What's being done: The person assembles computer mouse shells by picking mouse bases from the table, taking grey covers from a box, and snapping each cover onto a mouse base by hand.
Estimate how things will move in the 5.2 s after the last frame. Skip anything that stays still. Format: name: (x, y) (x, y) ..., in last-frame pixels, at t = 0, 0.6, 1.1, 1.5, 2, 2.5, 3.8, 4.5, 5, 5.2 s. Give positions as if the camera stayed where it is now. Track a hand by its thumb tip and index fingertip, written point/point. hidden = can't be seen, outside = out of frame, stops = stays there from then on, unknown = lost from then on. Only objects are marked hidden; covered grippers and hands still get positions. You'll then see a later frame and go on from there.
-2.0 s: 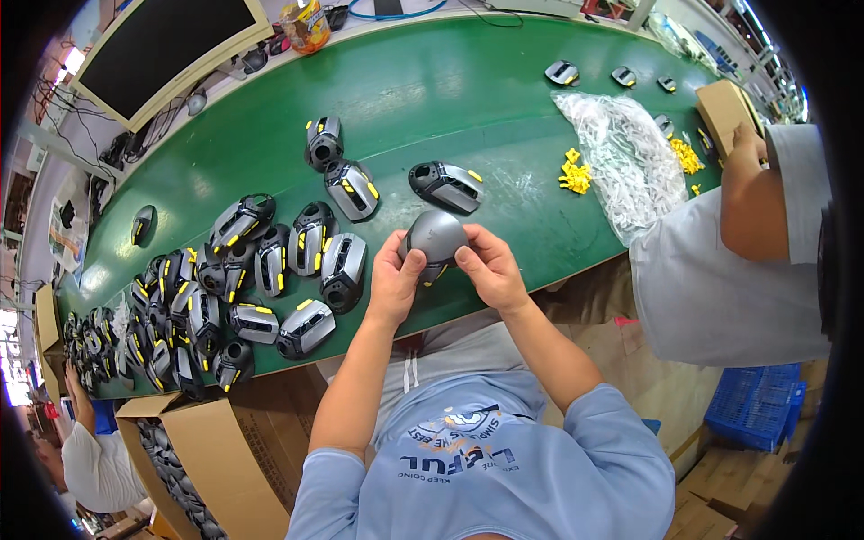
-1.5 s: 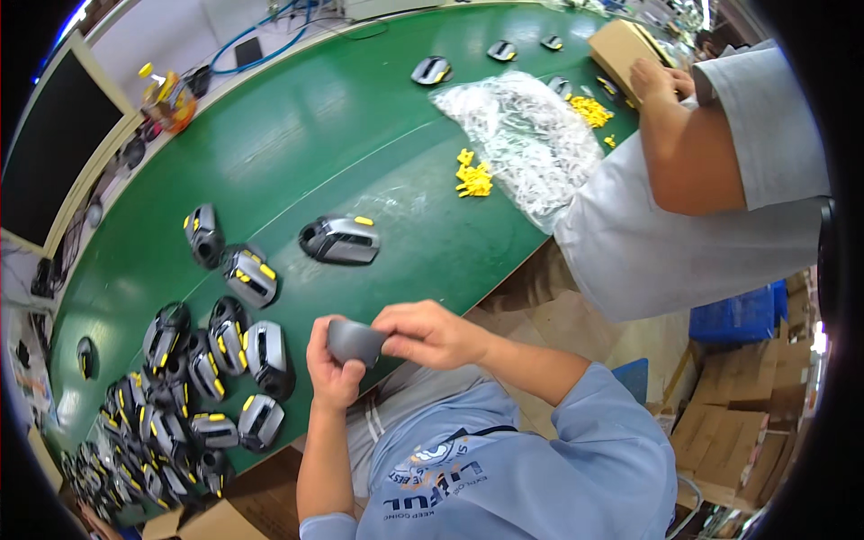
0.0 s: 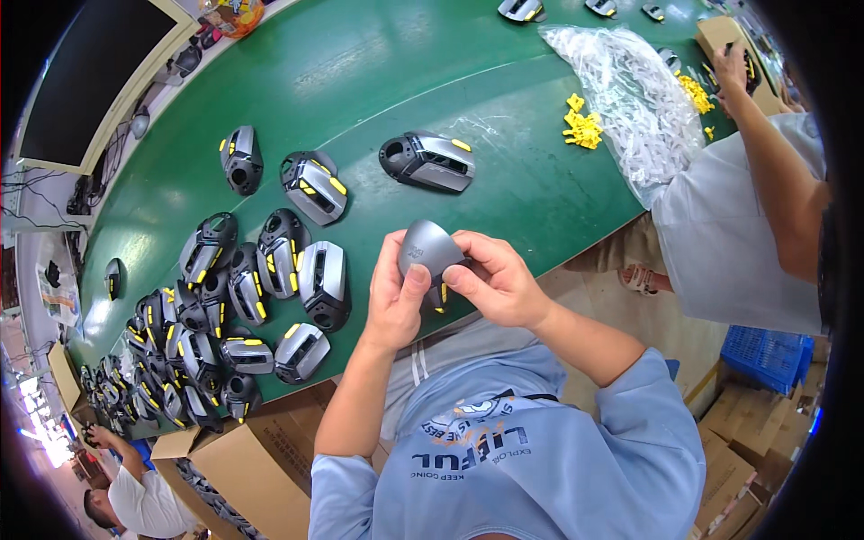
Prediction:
mouse shell with grey cover: (431, 256) (415, 272) (466, 270) (415, 294) (337, 333) (271, 95) (249, 101) stops
black and grey mouse base: (242, 159) (242, 159) (242, 159) (242, 159) (242, 159) (242, 159) (434, 231) (407, 239) (417, 223) (411, 218)
small yellow plastic part: (575, 103) (575, 103) (575, 103) (575, 103) (575, 103) (575, 103) (567, 87) (511, 105) (551, 104) (551, 104)
left hand: (430, 270)/(425, 235) (418, 298)/(409, 243) (451, 325)/(421, 273) (401, 367)/(358, 325) (351, 351)/(274, 318) (289, 90)/(254, 94) (454, 246)/(430, 206) (412, 234)/(410, 209) (393, 214)/(412, 196) (382, 224)/(401, 197)
right hand: (445, 272)/(436, 262) (458, 286)/(443, 278) (479, 295)/(474, 283) (423, 324)/(421, 315) (366, 340)/(341, 323) (379, 303)/(381, 292) (567, 92)/(569, 87) (524, 124)/(523, 112) (522, 160)/(521, 130) (454, 246)/(448, 200)

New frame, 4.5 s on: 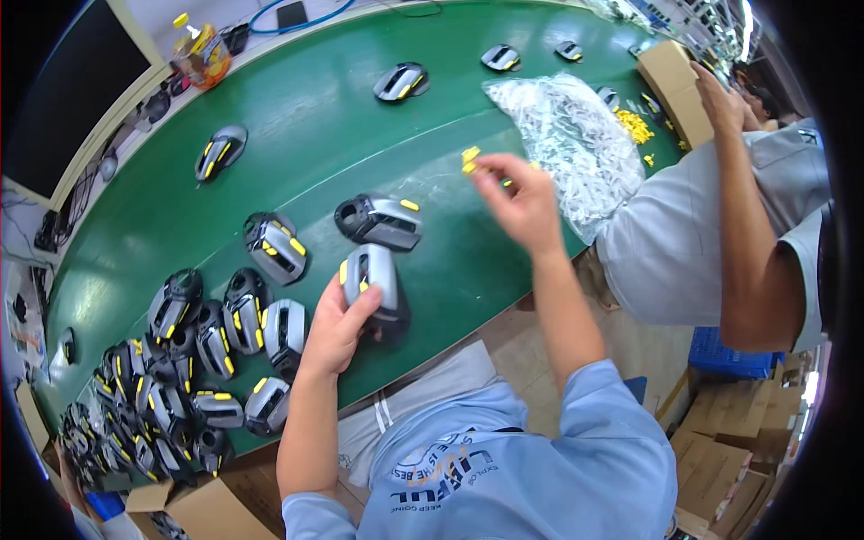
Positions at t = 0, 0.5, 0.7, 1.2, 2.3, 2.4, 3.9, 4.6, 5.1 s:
black and grey mouse base: (374, 288) (385, 271) (376, 268) (430, 317) hidden hidden (380, 300) (389, 321) (389, 327)
grey mouse cover: hidden hidden hidden hidden hidden hidden (394, 280) (393, 298) (389, 303)
small yellow plastic part: (470, 159) (505, 155) stops
left hand: (378, 283)/(375, 260) (361, 264)/(377, 247) (351, 274)/(368, 248) (442, 344)/(415, 286) (176, 500)/(174, 493) (175, 503)/(175, 497) (410, 316)/(363, 269) (395, 315)/(386, 293) (358, 295)/(377, 282)
right hand: (482, 177)/(480, 165) (480, 211)/(478, 183) (418, 293)/(411, 251) (439, 313)/(421, 296) (342, 319)/(337, 305) (343, 317)/(338, 303) (418, 264)/(405, 255) (411, 293)/(412, 261) (412, 290)/(405, 282)

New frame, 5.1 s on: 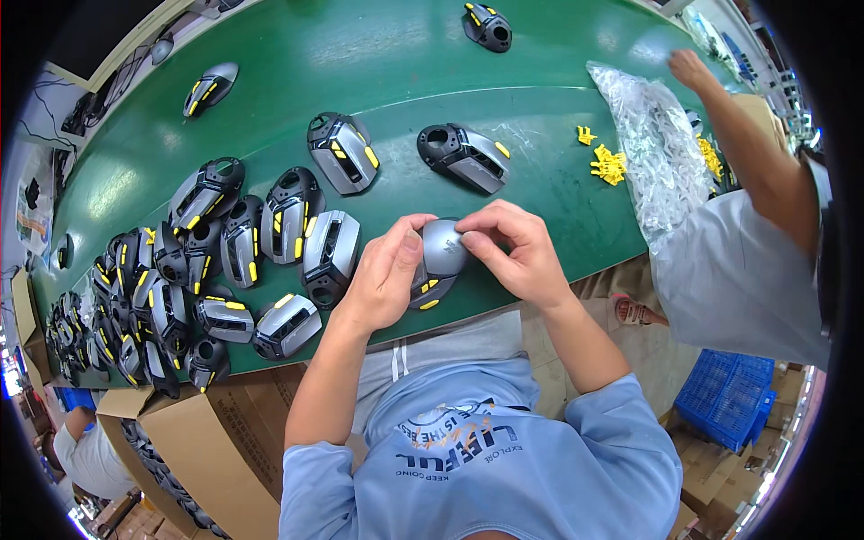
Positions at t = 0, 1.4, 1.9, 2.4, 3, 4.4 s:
black and grey mouse base: (431, 274) (425, 267) (459, 276) (470, 254) (439, 232) (433, 232)
grey mouse cover: (443, 247) (452, 240) (481, 235) (512, 231) (450, 216) (486, 234)
left hand: (416, 231)/(432, 222) (422, 241)/(432, 219) (462, 279)/(462, 246) (474, 257)/(460, 239) (447, 239)/(423, 196) (441, 254)/(413, 206)
right hand: (470, 239)/(464, 229) (458, 249)/(450, 216) (462, 228)/(457, 231) (531, 176)/(476, 216) (468, 234)/(462, 204) (453, 270)/(467, 224)

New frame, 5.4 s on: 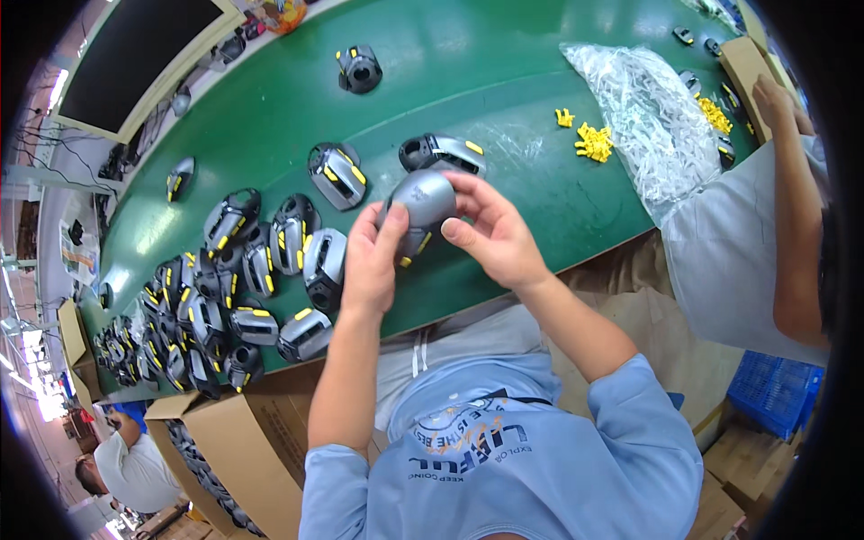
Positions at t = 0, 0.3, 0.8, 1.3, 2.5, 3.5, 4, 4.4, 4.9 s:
black and grey mouse base: (413, 227) (410, 241) (353, 175) (241, 137) (214, 150) stops
grey mouse cover: (425, 197) (405, 208) (342, 146) hidden (223, 136) stops
black and grey mouse base: (358, 69) (358, 69) (358, 69) (358, 69) (408, 229) (394, 226) (381, 261) (333, 283) (368, 231)
small yellow plastic part: (563, 119) (563, 119) (563, 119) (563, 119) (510, 112) (548, 133) stops
left hand: (397, 203)/(407, 199) (364, 222)/(404, 213) (338, 165)/(331, 165) (255, 80)/(225, 97) (403, 220)/(406, 196) (367, 209)/(384, 201) (393, 268)/(376, 237) (214, 410)/(206, 407) (218, 455)/(207, 455)
right hand: (435, 229)/(435, 191) (433, 227)/(424, 215) (428, 203)/(416, 194) (384, 272)/(387, 261) (518, 121)/(518, 106) (649, 106)/(656, 102) (528, 189)/(497, 125) (353, 289)/(343, 232) (392, 241)/(383, 188)

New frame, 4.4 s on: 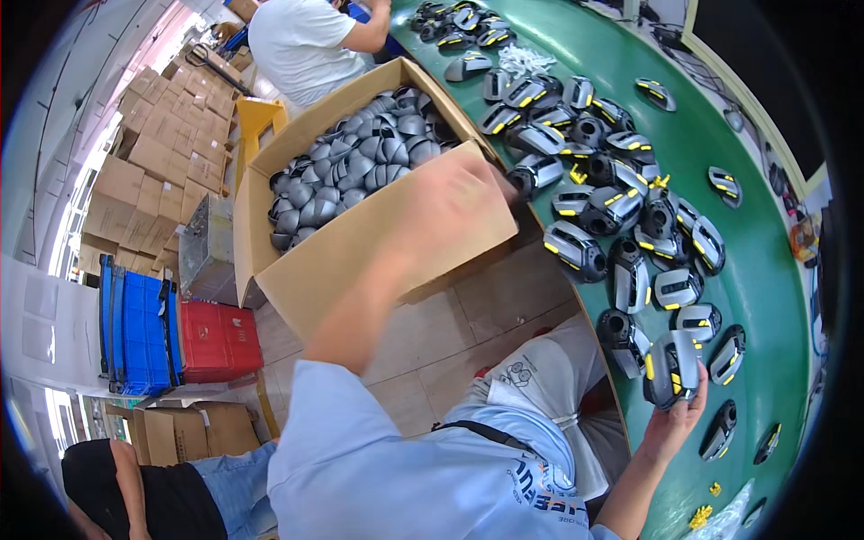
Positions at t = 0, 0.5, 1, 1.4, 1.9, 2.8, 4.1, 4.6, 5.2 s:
black and grey mouse base: (671, 369) (692, 382) (683, 407) (679, 424) (684, 456) (704, 412) (679, 421) (679, 424) (681, 434)
grey mouse cover: hidden (355, 145) (507, 267) (670, 438) (697, 432) (719, 444) (688, 426) (689, 429) (682, 442)
left hand: (508, 200)/(498, 180) (365, 157)/(359, 140) (352, 113)/(344, 101) (646, 441)/(665, 432) (690, 434)/(680, 438) (710, 392)/(709, 394) (691, 406)/(694, 413) (691, 415)/(695, 421) (665, 446)/(684, 431)
right hand: (681, 402)/(692, 359) (694, 414)/(708, 380) (675, 438)/(702, 403) (662, 447)/(679, 411) (686, 449)/(710, 437) (713, 464)/(718, 456) (673, 436)/(703, 427) (672, 441)/(701, 425) (706, 435)/(697, 434)

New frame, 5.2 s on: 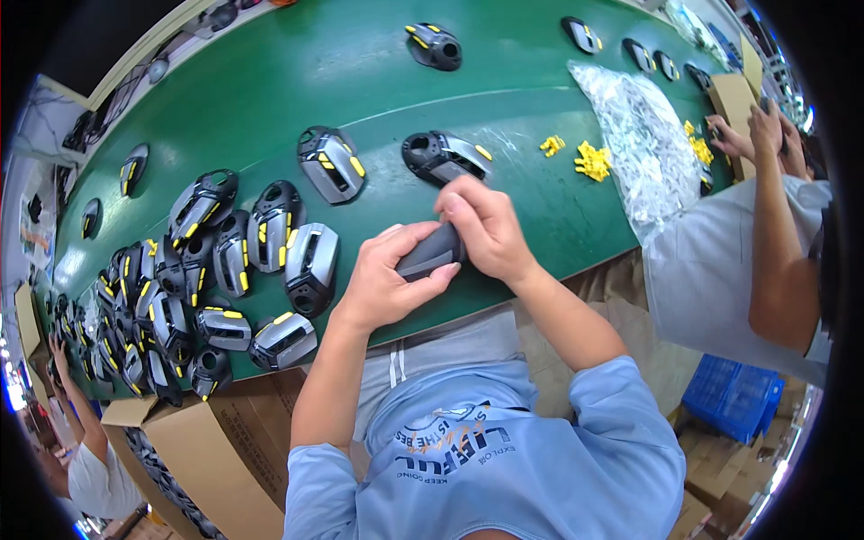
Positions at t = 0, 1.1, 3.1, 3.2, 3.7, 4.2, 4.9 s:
black and grey mouse base: (427, 252) (414, 225) (402, 227) (399, 225) (405, 236) (206, 122) (199, 103)
grey mouse cover: (450, 238) (435, 201) (406, 201) (402, 202) (433, 216) (214, 108) (211, 85)
black and grey mouse base: (433, 46) (433, 46) (433, 46) (433, 46) (433, 46) (433, 46) (332, 3)
left hand: (446, 268)/(437, 229) (406, 217)/(404, 195) (376, 215)/(385, 193) (373, 219)/(378, 194) (423, 247)/(397, 223) (204, 85)/(197, 124) (322, 64)/(304, 30)
right hand: (449, 198)/(447, 208) (446, 214)/(436, 190) (435, 214)/(410, 202) (432, 215)/(409, 210) (445, 235)/(432, 215) (414, 294)/(399, 258) (408, 297)/(404, 281)

